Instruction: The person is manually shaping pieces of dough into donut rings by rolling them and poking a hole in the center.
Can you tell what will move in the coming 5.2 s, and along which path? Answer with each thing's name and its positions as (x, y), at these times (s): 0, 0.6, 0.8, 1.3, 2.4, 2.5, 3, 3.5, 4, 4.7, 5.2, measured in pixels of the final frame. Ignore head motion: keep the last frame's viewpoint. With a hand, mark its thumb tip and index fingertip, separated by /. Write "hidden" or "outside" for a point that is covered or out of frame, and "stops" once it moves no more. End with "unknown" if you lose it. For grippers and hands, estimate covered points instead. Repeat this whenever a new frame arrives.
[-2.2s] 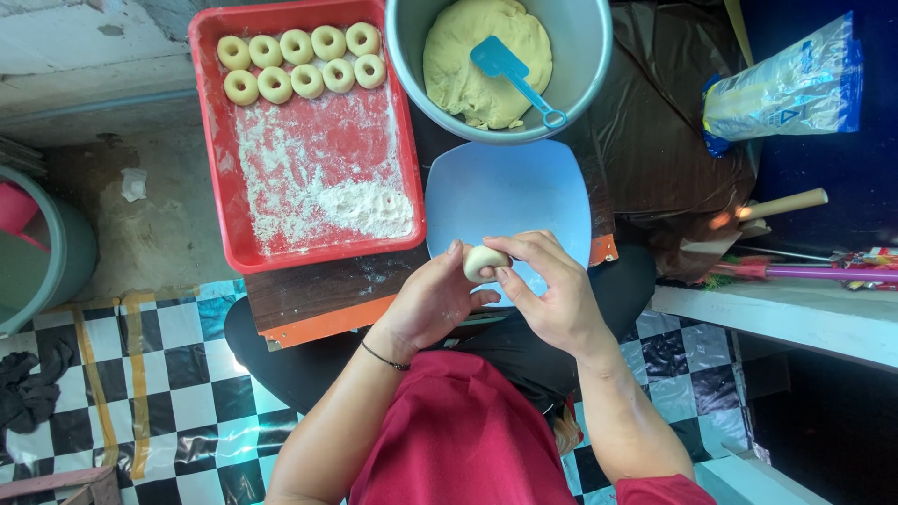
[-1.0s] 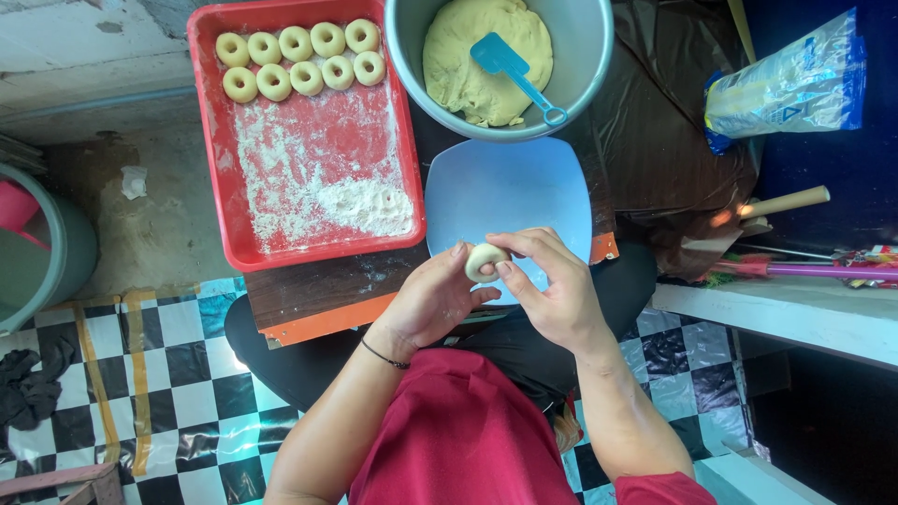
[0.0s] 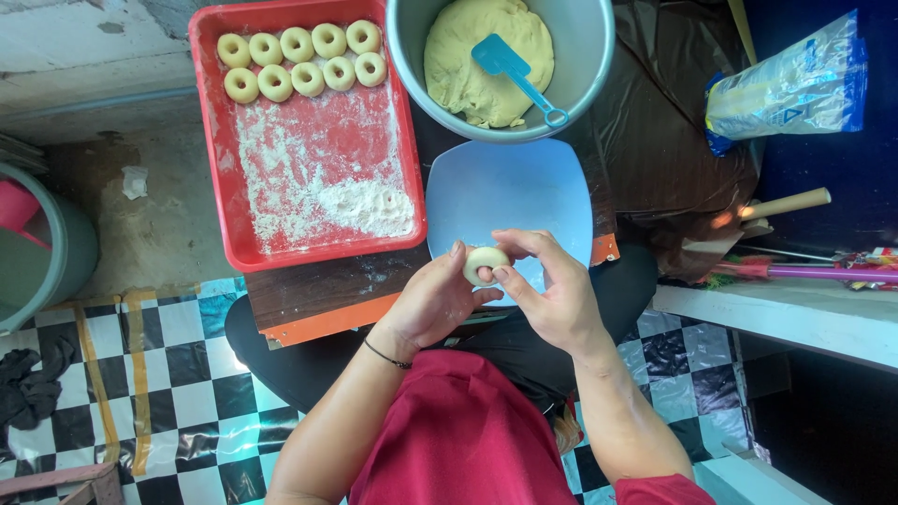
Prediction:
small pale dough ring: (485, 265) (489, 264) (485, 264) (487, 262) (489, 268) (488, 270) (487, 266) (479, 255) (465, 256) (456, 250) (467, 253)
left hand: (463, 239)/(490, 265) (467, 246)/(493, 264) (458, 241)/(491, 266) (465, 243)/(497, 263) (467, 249)/(491, 274) (465, 250)/(491, 277) (463, 247)/(487, 273) (456, 228)/(496, 229) (454, 224)/(485, 232) (439, 213)/(470, 224) (458, 220)/(495, 226)
right hand: (501, 270)/(497, 236) (503, 269)/(497, 240) (500, 271)/(492, 242) (506, 269)/(500, 229) (505, 272)/(500, 238) (508, 270)/(505, 231) (494, 279)/(490, 239) (470, 279)/(474, 252) (471, 290)/(459, 270) (486, 285)/(473, 276) (478, 287)/(461, 264)

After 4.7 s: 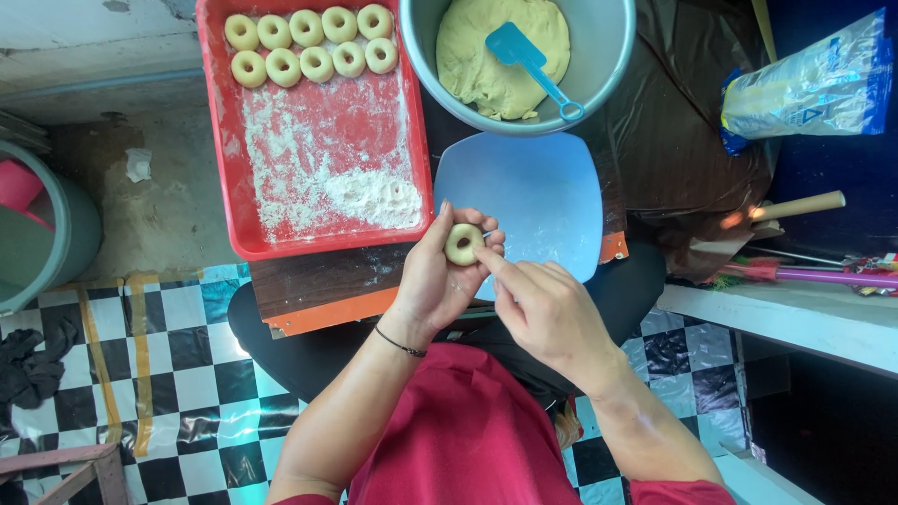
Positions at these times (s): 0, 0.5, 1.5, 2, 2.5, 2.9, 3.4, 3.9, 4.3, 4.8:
small pale dough ring: (464, 244) (475, 248) (508, 185) (526, 172) (531, 179) (519, 170) (519, 177) stops
left hand: (447, 206)/(479, 218) (467, 213)/(504, 220) (441, 254)/(441, 260) stops
right hand: (494, 281)/(481, 271) (485, 283)/(469, 259) (531, 223)/(510, 198) (536, 218)/(521, 186) (541, 213)/(530, 193) (538, 214)/(521, 187) (533, 212)/(518, 186) (531, 214)/(515, 188) (491, 209)/(511, 164) (498, 187)/(511, 152)

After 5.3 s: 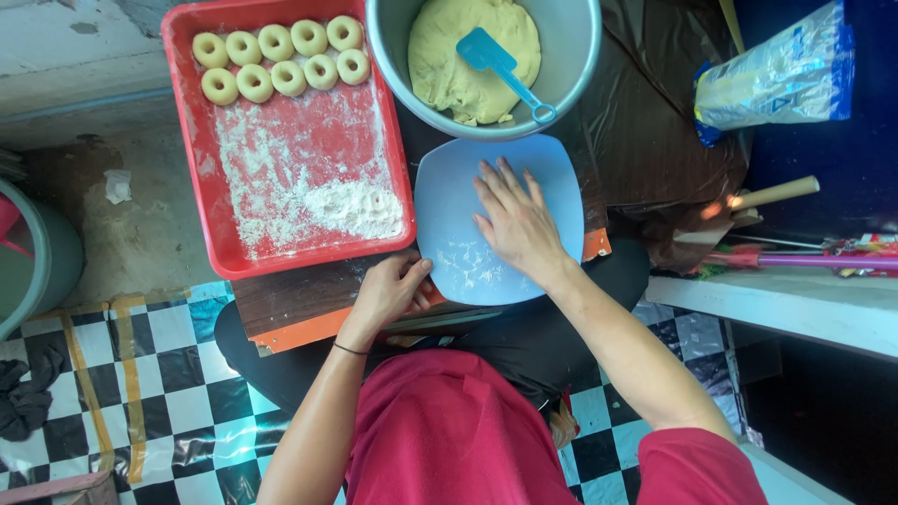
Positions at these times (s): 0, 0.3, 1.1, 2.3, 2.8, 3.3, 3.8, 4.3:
small pale dough ring: (498, 184) (497, 183) (506, 178) (497, 191) (495, 193) (494, 192) (496, 193) (503, 205)
right hand: (472, 214)/(473, 182) (492, 222)/(487, 197) (501, 200)/(508, 184) (490, 205)/(503, 171) (480, 201)/(487, 176) (481, 222)/(474, 198) (495, 212)/(497, 198) (498, 219)/(504, 206)

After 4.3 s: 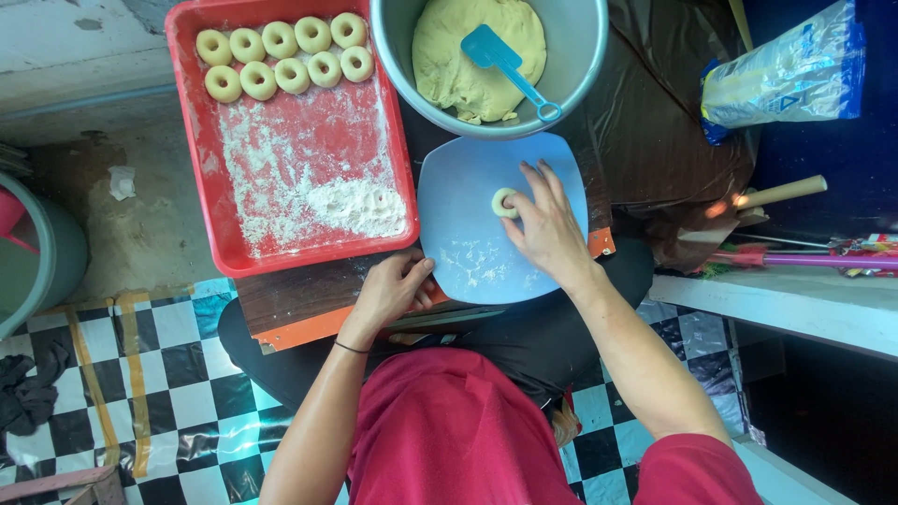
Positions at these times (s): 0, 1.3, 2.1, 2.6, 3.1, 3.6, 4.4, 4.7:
small pale dough ring: (507, 203) (507, 203) (501, 189) (489, 203) (495, 239) (500, 249) (487, 255) (482, 255)
left hand: (432, 263)/(431, 264) (433, 263)/(433, 264) (433, 263)/(433, 264) (429, 270)/(430, 279) (474, 257)/(478, 241) (488, 265)/(491, 252) (465, 251)/(493, 251) (459, 247)/(489, 245)
right hand: (502, 217)/(508, 205) (501, 220)/(509, 203) (492, 208)/(504, 190) (485, 210)/(492, 202) (493, 253)/(491, 237) (503, 252)/(504, 224) (504, 261)/(498, 234) (497, 265)/(492, 234)

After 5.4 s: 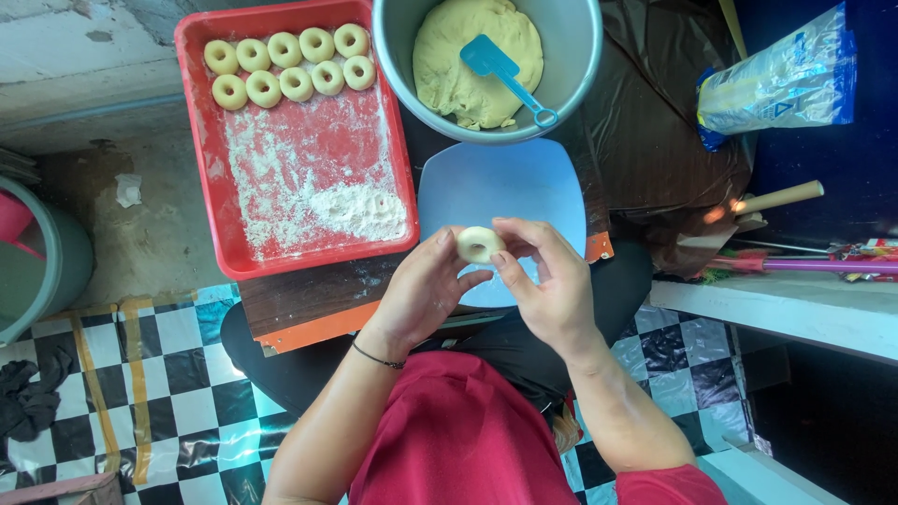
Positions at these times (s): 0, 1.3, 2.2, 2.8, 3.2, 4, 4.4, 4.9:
small pale dough ring: (478, 245) (472, 260) (484, 255) (481, 255) (478, 252) (484, 266) (479, 270) (480, 263)
left hand: (448, 237)/(476, 236) (447, 207)/(493, 195) (477, 247)/(488, 255) (471, 245)/(483, 256) (451, 244)/(477, 246) (456, 262)/(491, 262) (457, 256)/(485, 268) (458, 252)/(486, 261)
right hand: (494, 253)/(498, 221) (472, 262)/(474, 238) (496, 251)/(489, 231) (492, 257)/(487, 227) (498, 252)/(494, 226) (504, 259)/(497, 235) (498, 264)/(486, 240) (498, 269)/(491, 237)

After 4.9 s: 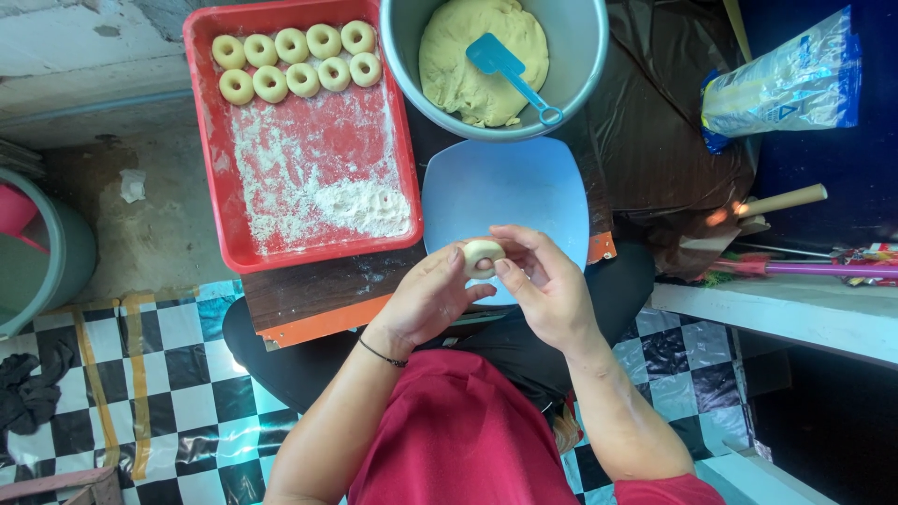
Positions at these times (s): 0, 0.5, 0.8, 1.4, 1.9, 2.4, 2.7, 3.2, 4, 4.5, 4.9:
small pale dough ring: (483, 258) (485, 259) (481, 256) (484, 258) (486, 261) (484, 265) (484, 264) (484, 260) (487, 247) (499, 198) (500, 190)
left hand: (460, 248)/(488, 256) (460, 249)/(487, 263) (461, 260)/(481, 266) (458, 255)/(479, 269) (455, 250)/(487, 266) (463, 260)/(486, 274) (463, 262)/(488, 270) (462, 257)/(483, 268) (457, 240)/(488, 245) (435, 265)/(449, 274) (432, 265)/(433, 291)
right hand: (501, 265)/(494, 232) (506, 257)/(499, 225) (498, 262)/(490, 231) (504, 259)/(495, 230) (505, 257)/(494, 235) (500, 260)/(488, 232) (502, 258)/(489, 237) (501, 258)/(488, 233) (502, 242)/(494, 220) (526, 197)/(520, 183) (518, 222)/(501, 199)

